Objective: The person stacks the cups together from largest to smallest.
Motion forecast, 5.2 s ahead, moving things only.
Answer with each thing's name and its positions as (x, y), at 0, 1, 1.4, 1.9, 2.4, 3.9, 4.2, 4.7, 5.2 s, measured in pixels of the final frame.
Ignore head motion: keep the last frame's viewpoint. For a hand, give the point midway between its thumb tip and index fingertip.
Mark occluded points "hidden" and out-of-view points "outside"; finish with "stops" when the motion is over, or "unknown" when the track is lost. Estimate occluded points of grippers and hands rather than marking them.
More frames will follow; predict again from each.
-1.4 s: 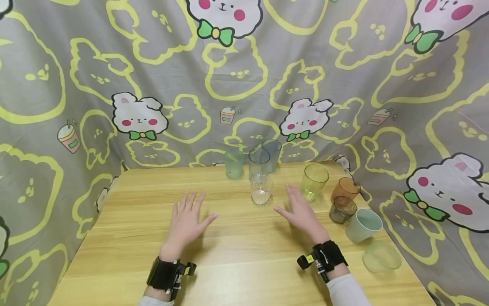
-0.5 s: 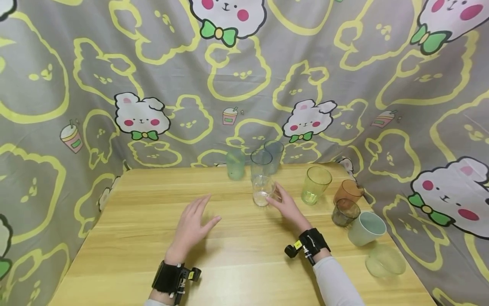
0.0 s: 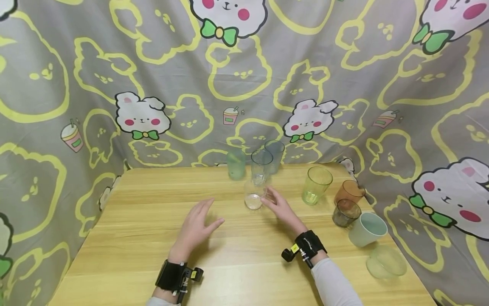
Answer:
clear colorless cup: (254, 195) (248, 199) (247, 199) (247, 201) (245, 212) (246, 222) stops
left hand: (218, 210) (238, 194) (245, 192) (245, 196) (243, 209) (245, 218) stops
right hand: (265, 193) (270, 203) (278, 203) (282, 203) (289, 198) (321, 169) (320, 173) (320, 174) (313, 171)

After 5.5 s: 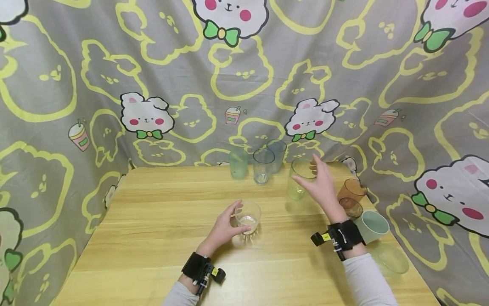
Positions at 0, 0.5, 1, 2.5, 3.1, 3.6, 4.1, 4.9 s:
yellow-green transparent cup: (301, 184) (277, 182) (251, 198) (248, 211) stops
right hand: (305, 165) (279, 170) (251, 188) (246, 202) (268, 174) (269, 161) (268, 159) (266, 158)

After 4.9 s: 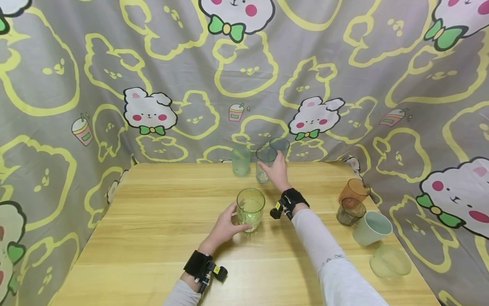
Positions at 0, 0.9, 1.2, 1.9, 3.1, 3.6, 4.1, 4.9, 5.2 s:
gray-blue transparent cup: (265, 165) (266, 169) (267, 167) (268, 162) (251, 198) stops
right hand: (269, 156) (270, 160) (272, 158) (276, 154) (255, 191) (255, 192) (256, 190) (278, 153) (284, 148)

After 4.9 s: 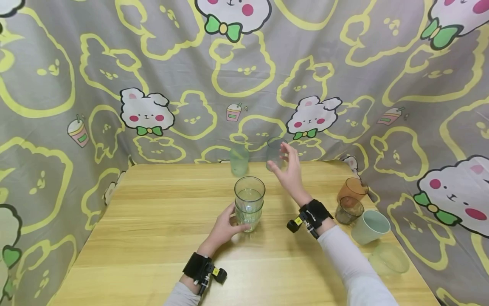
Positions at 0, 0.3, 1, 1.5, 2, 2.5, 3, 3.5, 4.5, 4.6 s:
frosted blue cup: (276, 155) (276, 155) (275, 155) (275, 154) (275, 155) (276, 155) (274, 149) (274, 145) (253, 172) (252, 175)
right hand: (276, 153) (281, 147) (282, 147) (282, 146) (281, 146) (282, 145) (282, 139) (284, 135) (261, 163) (260, 168)

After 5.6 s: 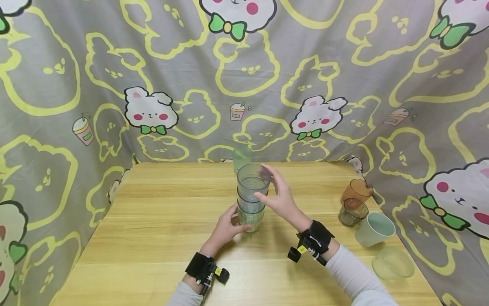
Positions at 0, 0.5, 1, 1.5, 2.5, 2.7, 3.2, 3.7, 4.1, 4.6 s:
left hand: (249, 214) (249, 214) (250, 214) (250, 214) (250, 214) (249, 215) (236, 216) (224, 208) (223, 192) (228, 174)
right hand: (260, 180) (260, 179) (261, 178) (266, 173) (270, 177) (266, 183) (259, 194) stops

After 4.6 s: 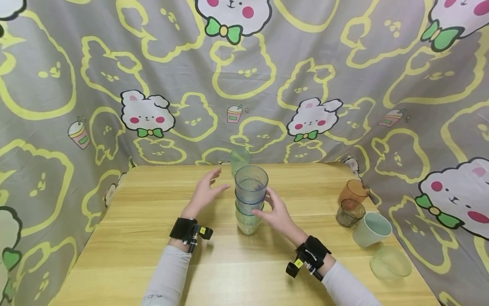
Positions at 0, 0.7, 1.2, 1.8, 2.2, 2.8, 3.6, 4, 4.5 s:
frosted green cup: (240, 160) (240, 160) (240, 158) (241, 158) (238, 160) (222, 158) (219, 143) (232, 137) (248, 160)
left hand: (225, 176) (231, 163) (236, 157) (239, 156) (237, 157) (219, 155) (213, 136) (226, 131) (245, 154)
right hand: (256, 199) (255, 197) (256, 197) (256, 197) (256, 196) (256, 204) (253, 210) stops

